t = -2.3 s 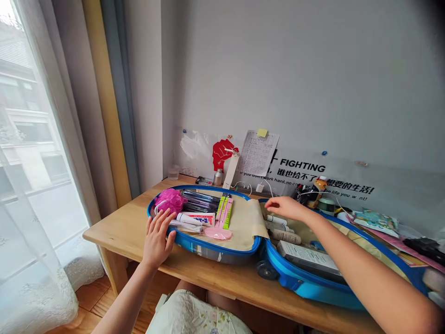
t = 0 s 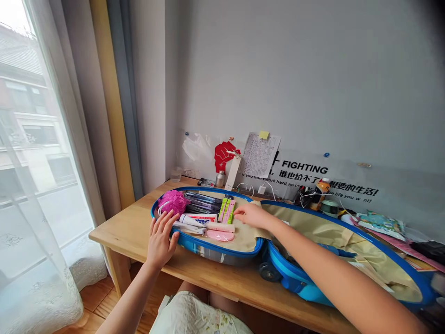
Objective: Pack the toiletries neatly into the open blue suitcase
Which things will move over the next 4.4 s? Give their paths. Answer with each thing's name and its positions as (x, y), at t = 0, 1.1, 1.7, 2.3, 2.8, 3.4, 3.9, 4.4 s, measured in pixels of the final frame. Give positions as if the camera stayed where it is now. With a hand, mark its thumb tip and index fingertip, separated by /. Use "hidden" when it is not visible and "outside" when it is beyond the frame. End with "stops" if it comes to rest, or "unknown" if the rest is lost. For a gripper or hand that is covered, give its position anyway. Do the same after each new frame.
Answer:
small white bottle: hidden (277, 220) (206, 206) (191, 220) stops
small white bottle: (278, 225) (278, 225) (278, 225) (278, 225) (278, 225) (279, 221) (273, 195) (200, 202)
right hand: (236, 216)/(234, 218) (287, 232)/(283, 228) (211, 208)/(210, 207) (196, 211)/(197, 210) (260, 198)/(257, 200) (274, 223)/(276, 220) (269, 203)/(268, 201) (201, 207)/(204, 203)

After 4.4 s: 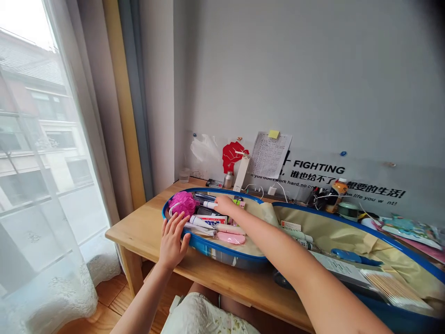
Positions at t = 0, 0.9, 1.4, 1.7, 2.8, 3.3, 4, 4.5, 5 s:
long white box: (339, 269) (339, 269) (332, 266) (330, 266) (337, 260) (275, 199) (203, 193) (202, 195) (205, 197)
right hand: (210, 208)/(214, 205) (255, 203)/(251, 203) (336, 270)/(315, 251) (348, 277)/(323, 258) (366, 277)/(337, 255) (288, 205)/(282, 194) (210, 196)/(211, 190) (210, 202)/(210, 191) (285, 212)/(280, 208)

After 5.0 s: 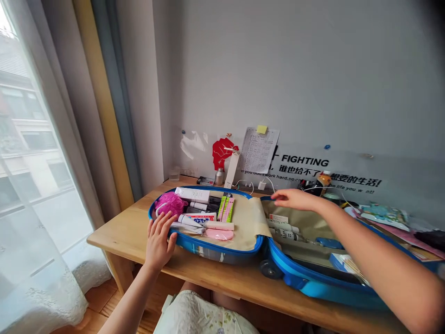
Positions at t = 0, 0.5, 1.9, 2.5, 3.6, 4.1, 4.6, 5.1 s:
glossy black bottle: hidden (332, 270) (188, 222) (190, 229) stops
clear bottle with white cap: (287, 235) (287, 235) (287, 235) (287, 235) (285, 234) (289, 234) (289, 211) (206, 205)
left hand: (174, 231)/(176, 216) (174, 231)/(175, 215) (185, 224)/(191, 213) (184, 227)/(190, 214) (180, 233)/(185, 218) stops
right hand: (272, 206)/(268, 202) (346, 284)/(322, 273) (180, 236)/(187, 220) (261, 206)/(264, 208) (292, 238)/(298, 239) (299, 242)/(296, 237) (303, 211)/(300, 213) (220, 208)/(222, 204)

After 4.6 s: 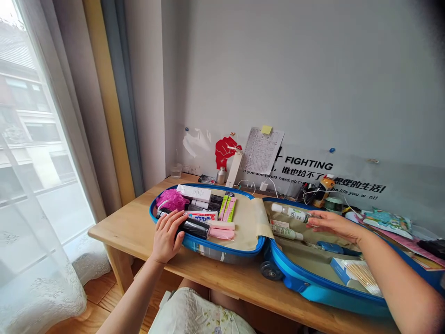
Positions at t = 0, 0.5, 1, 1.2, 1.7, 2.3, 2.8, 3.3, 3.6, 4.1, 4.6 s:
clear bottle with white cap: (292, 213) (210, 204) (198, 204) stops
white and green spray bottle: (287, 233) (287, 233) (287, 233) (287, 233) (287, 233) (284, 232) (278, 192) (199, 209) (195, 211) stops
right hand: (305, 213)/(303, 216) (221, 207)/(223, 203) (206, 209)/(209, 201) (208, 210)/(210, 202) (256, 187)/(258, 192) (291, 238)/(289, 231) (282, 199)/(283, 193) (204, 213)/(205, 207) (201, 217)/(201, 207) (203, 221)/(202, 206) (208, 225)/(205, 208)

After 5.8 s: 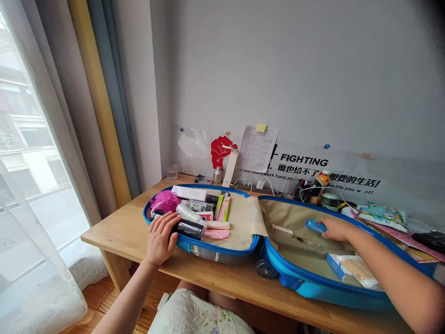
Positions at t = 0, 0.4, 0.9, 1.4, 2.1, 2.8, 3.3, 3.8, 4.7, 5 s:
blue brush: (320, 226) (229, 199) (190, 211) (185, 210) (180, 213) (182, 214) (184, 213) (193, 212) hidden hidden
right hand: (315, 221)/(319, 221) (228, 199)/(226, 203) (189, 210)/(192, 219) (186, 217)/(190, 213) (185, 218)/(176, 209) (191, 221)/(178, 210) (191, 219)/(184, 211) (202, 208)/(193, 207) (211, 195)/(204, 193) (257, 199)/(251, 199)

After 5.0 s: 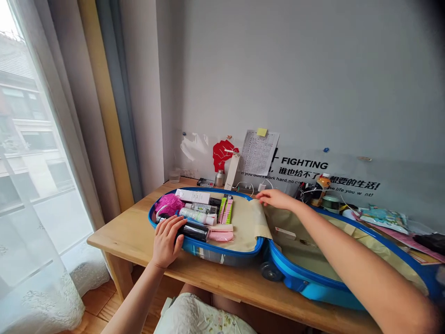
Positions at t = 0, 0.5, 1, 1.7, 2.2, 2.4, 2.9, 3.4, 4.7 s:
small pink and white box: (285, 233) (283, 231) (283, 215) (218, 227) (219, 228) (219, 229) (220, 227) (219, 228) (218, 230)
right hand: (260, 201)/(254, 202) (280, 233)/(282, 231) (277, 219)/(285, 217) (225, 231)/(222, 227) (220, 223)/(219, 225) (221, 227)/(217, 227) (227, 228)/(218, 226) (223, 232)/(220, 227) (315, 250)/(300, 252)

